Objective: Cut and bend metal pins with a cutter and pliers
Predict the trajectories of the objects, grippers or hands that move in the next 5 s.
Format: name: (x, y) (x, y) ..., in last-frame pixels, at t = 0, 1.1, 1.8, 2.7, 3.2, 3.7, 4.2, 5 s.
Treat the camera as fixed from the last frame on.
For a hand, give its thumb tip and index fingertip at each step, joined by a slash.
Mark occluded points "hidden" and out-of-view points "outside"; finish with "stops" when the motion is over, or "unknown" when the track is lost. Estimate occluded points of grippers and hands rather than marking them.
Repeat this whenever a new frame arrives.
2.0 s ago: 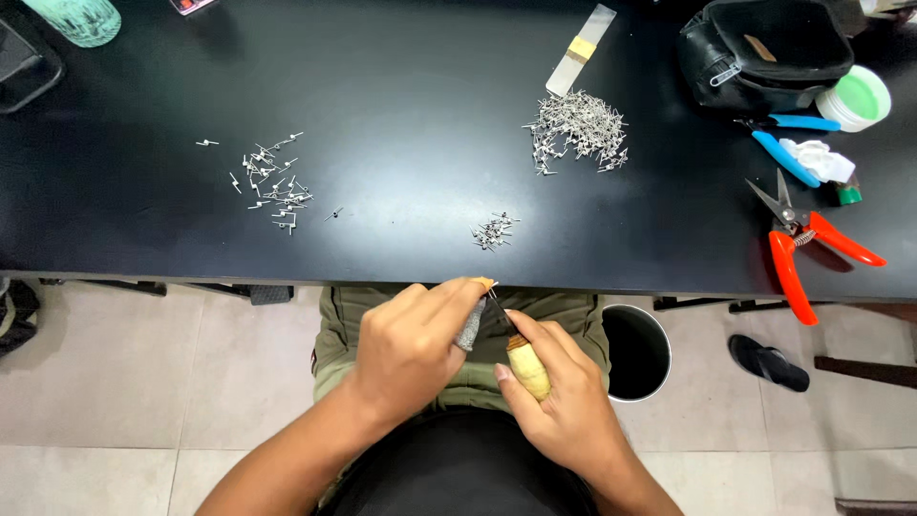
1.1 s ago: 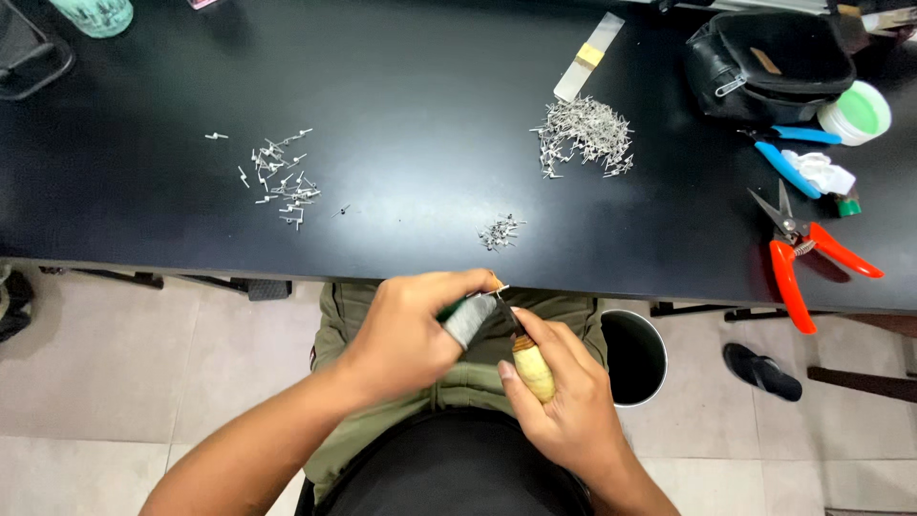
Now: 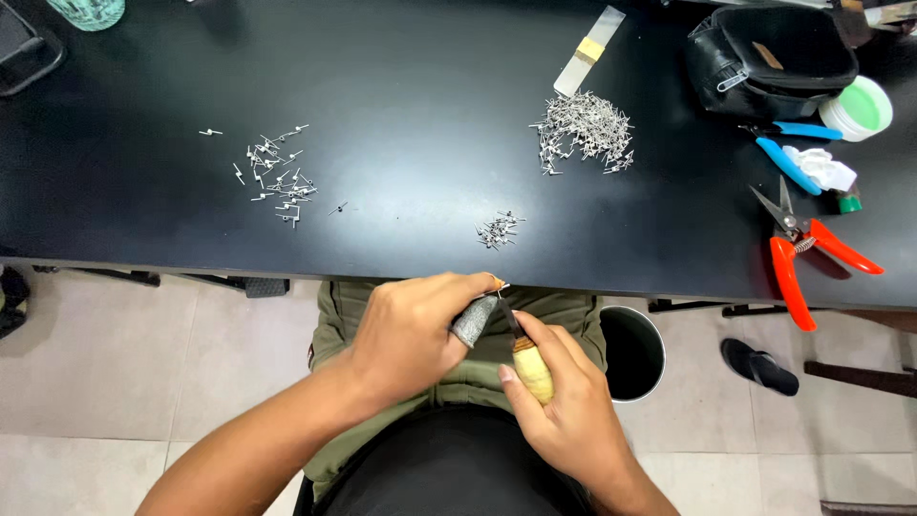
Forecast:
knife with pale yellow handle: (527, 358) (553, 377) (528, 208) (615, 306) (584, 330) (533, 361) stops
green-handled pliers: (450, 300) (442, 304) (238, 240) (495, 335) (475, 337) (450, 317) (459, 317) (444, 315)
small metal pin: (502, 288) (492, 292) (278, 211) hidden hidden hidden hidden hidden
small metal pin: hidden hidden hidden (534, 324) (525, 324) (500, 290) (505, 293) (499, 298)
left hand: (456, 313)/(495, 284) (441, 316)/(489, 291) (237, 250)/(272, 193) (517, 341)/(539, 314) (516, 334)/(532, 318) (495, 316)/(504, 292) (474, 316)/(501, 289) (485, 314)/(499, 298)
right hand: (508, 371)/(517, 316) (519, 386)/(519, 332) (523, 224)/(513, 204) (558, 322)/(578, 291) (524, 347)/(579, 285) (507, 370)/(516, 316) stops

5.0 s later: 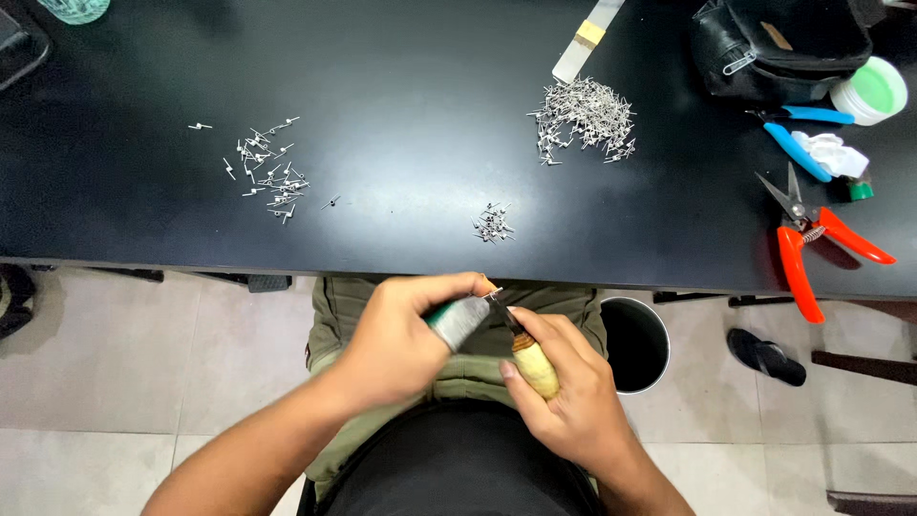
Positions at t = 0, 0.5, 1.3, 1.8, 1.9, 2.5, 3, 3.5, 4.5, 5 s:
knife with pale yellow handle: (530, 357) (529, 355) (530, 355) (534, 357) (533, 358) (518, 360) hidden hidden (661, 283) (530, 196)
green-handled pliers: (438, 311) (444, 308) (448, 314) hidden hidden hidden hidden hidden hidden (250, 210)
yellow-and-black pliers: hidden hidden hidden hidden hidden hidden (571, 358) (558, 391) hidden hidden
left hand: (481, 309)/(495, 292) (487, 308)/(502, 293) (465, 321)/(494, 295) (435, 333)/(478, 305) (442, 337)/(481, 301) (468, 314)/(472, 298) (465, 401)/(470, 388) (456, 422)/(442, 419) (388, 333)/(411, 299) (269, 193)/(259, 168)
right hand: (509, 364)/(513, 312) (506, 364)/(513, 311) (505, 368)/(508, 312) (509, 369)/(510, 315) (507, 370)/(509, 316) (509, 366)/(507, 314) (553, 374)/(538, 357) (559, 401)/(520, 394) (617, 270)/(647, 235) (517, 218)/(510, 193)

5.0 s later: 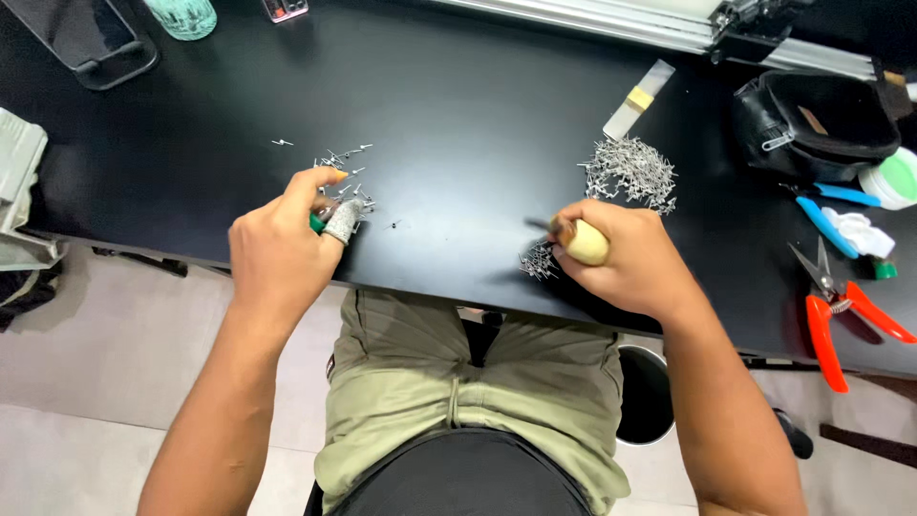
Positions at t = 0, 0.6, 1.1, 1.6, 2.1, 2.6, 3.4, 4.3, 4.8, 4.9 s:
knife with pale yellow handle: (577, 238) (582, 231) (621, 220) (586, 252) (651, 325) (600, 362) (582, 365) (561, 384) stops
green-handled pliers: (319, 222) (360, 278) (396, 314) (440, 332) (469, 337) (499, 343) (485, 338) (480, 337) stops
small metal pin: hidden hidden hidden hidden hidden (554, 325) (532, 314) (541, 312) (536, 320) (534, 322)
left hand: (337, 209)/(335, 186) (398, 264)/(393, 231) (435, 305)/(431, 272) (481, 329)/(486, 302) (537, 358)/(572, 338) (546, 344)/(554, 327) (529, 340)/(538, 313) (478, 349)/(534, 308) (476, 355)/(530, 316) (525, 337)/(535, 323)
right hand: (562, 256)/(560, 233) (569, 255)/(560, 225) (585, 236)/(595, 209) (581, 264)/(575, 250) (592, 333)/(614, 307) (563, 376)/(605, 302) (546, 375)/(574, 316) (537, 390)/(550, 336) (539, 396)/(549, 343) (536, 391)/(546, 342)

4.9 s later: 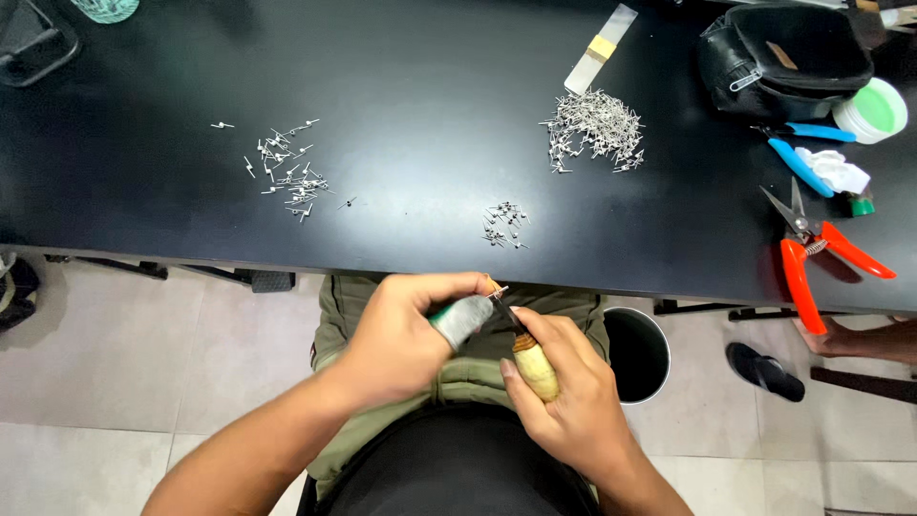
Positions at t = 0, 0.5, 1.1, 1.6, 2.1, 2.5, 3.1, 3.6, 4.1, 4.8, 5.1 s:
knife with pale yellow handle: (530, 358) (530, 358) (524, 358) (526, 362) (619, 316) (535, 242) (615, 193) (625, 229) (609, 323) (550, 360) (541, 357)
green-handled pliers: (441, 312) (447, 304) (447, 307) (447, 312) (436, 303) (374, 253) (261, 227) (306, 248) (493, 334) (462, 309) (462, 311)
small metal pin: (500, 292) (499, 285) (500, 292) (500, 298) (487, 290) (421, 229) hidden hidden hidden hidden hidden
small metal pin: hidden hidden hidden hidden hidden hidden hidden hidden (536, 327) (508, 283) (509, 288)
left hand: (491, 308)/(502, 294) (466, 310)/(496, 285) (483, 311)/(500, 291) (471, 316)/(498, 297) (429, 317)/(482, 291) (402, 253)/(422, 229) (281, 222)/(265, 168) (318, 241)/(333, 188) (504, 344)/(538, 321) (502, 310)/(514, 283) (489, 314)/(513, 284)
right hand: (508, 363)/(515, 312) (509, 369)/(512, 314) (503, 366)/(508, 319) (502, 374)/(509, 321) (570, 311)/(594, 270) (526, 255)/(524, 238) (552, 205)/(581, 176) (560, 238)/(593, 212) (551, 326)/(574, 306) (523, 368)/(535, 312) (517, 365)/(525, 311)

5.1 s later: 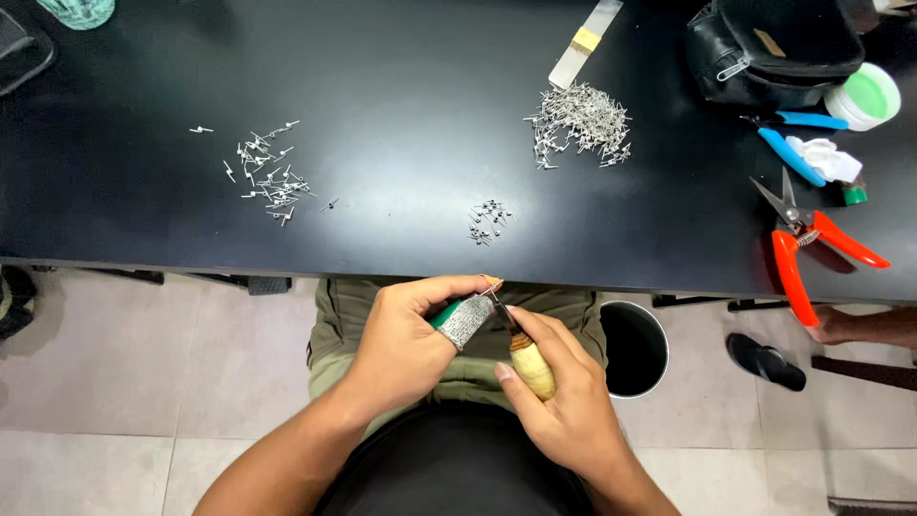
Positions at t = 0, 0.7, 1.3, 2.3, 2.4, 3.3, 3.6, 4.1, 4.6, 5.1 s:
green-handled pliers: (446, 312) (447, 316) (440, 314) (428, 315) (427, 315) (434, 303) (442, 310) (442, 317) stops
small metal pin: (493, 288) (493, 294) (487, 290) (485, 295) (486, 296) (486, 285) (494, 294) (491, 295) (478, 300) (478, 299)
left hand: (473, 315)/(497, 284) (480, 314)/(499, 291) (468, 319)/(492, 287) (442, 320)/(479, 290) (478, 312)/(490, 302) (469, 304)/(489, 287) (475, 312)/(494, 297) (436, 329)/(480, 294) (476, 315)/(477, 291) (470, 303)/(481, 304)

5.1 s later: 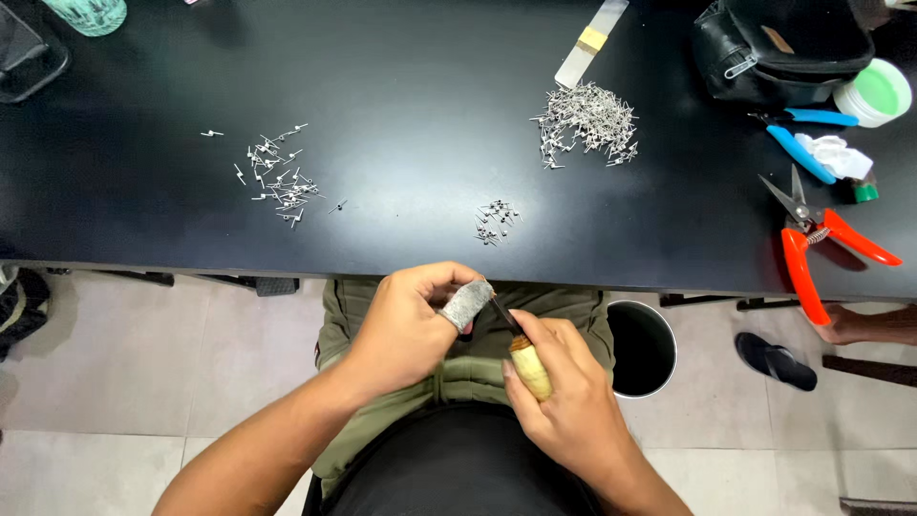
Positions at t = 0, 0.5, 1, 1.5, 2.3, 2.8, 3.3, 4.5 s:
green-handled pliers: (445, 319) (439, 316) (432, 314) (439, 322) (441, 325) (447, 330) (453, 334) (457, 378)
small metal pin: (487, 297) (487, 295) (485, 298) (492, 301) (494, 310) (497, 302) (483, 302) (485, 427)
left hand: (478, 302)/(489, 302) (442, 319)/(481, 312) (475, 315)/(493, 297) (479, 317)/(494, 303) (480, 327)/(497, 316) (459, 317)/(486, 304) (485, 321)/(472, 291) (465, 413)/(449, 433)
right hand: (510, 365)/(515, 313) (514, 374)/(516, 320) (500, 376)/(504, 320) (505, 376)/(513, 322) (512, 385)/(503, 331) (515, 378)/(513, 319) (515, 371)/(511, 319) (569, 412)/(540, 394)

